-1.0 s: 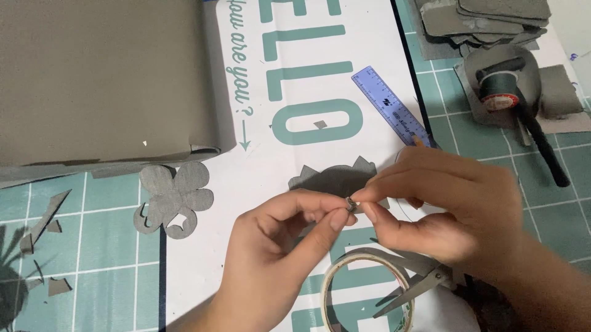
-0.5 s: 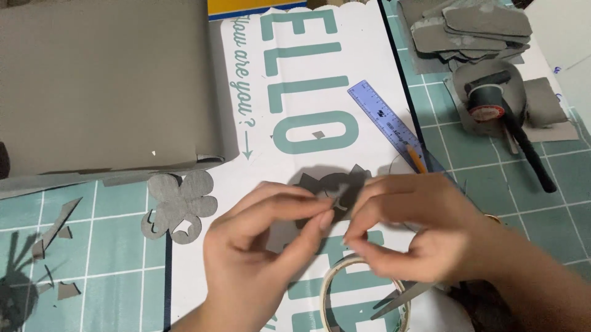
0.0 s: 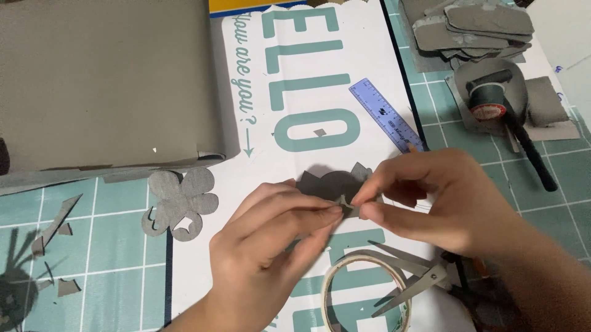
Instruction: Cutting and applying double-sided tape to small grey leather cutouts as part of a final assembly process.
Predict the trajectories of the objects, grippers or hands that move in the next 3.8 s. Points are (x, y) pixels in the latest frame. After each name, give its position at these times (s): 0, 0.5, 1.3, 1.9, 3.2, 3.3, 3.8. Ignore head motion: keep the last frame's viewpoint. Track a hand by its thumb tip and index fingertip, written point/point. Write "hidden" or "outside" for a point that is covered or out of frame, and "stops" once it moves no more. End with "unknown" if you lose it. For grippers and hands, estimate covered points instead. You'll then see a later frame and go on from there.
tiny grey leather cutout with tape: (346, 205) (343, 194) (333, 207) (333, 208) (332, 193) (331, 197) (333, 200)
left hand: (339, 221)/(334, 217) (338, 218)/(324, 198) (318, 225)/(321, 202) (319, 227)/(322, 204) (325, 208)/(322, 188) (330, 210)/(326, 193) (322, 203)/(331, 215)
right hand: (361, 209)/(359, 215) (359, 203)/(357, 212) (343, 212)/(359, 230) (344, 214)/(352, 229) (346, 195)/(350, 209) (342, 196)/(344, 208) (345, 203)/(343, 199)

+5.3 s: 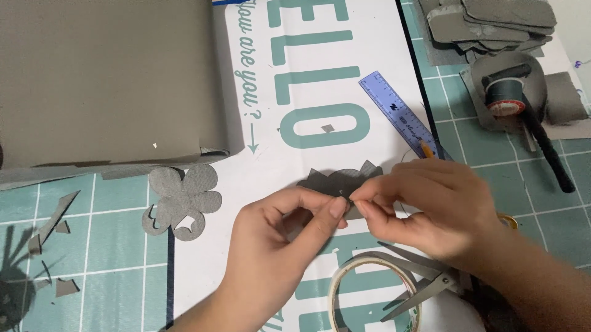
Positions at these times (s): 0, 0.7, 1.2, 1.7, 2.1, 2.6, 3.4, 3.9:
left hand: (339, 206)/(346, 218) (337, 203)/(341, 207) (346, 213)/(346, 203) (340, 209)/(333, 214) (344, 209)/(338, 209) (339, 210)/(335, 212) (342, 208)/(338, 206) (338, 209)/(334, 211)
right hand: (362, 190)/(366, 203) (361, 202)/(360, 207) (358, 199)/(360, 203) (353, 205)/(357, 204) (354, 201)/(358, 206) (356, 200)/(358, 208) (353, 204)/(357, 210) (356, 198)/(360, 205)

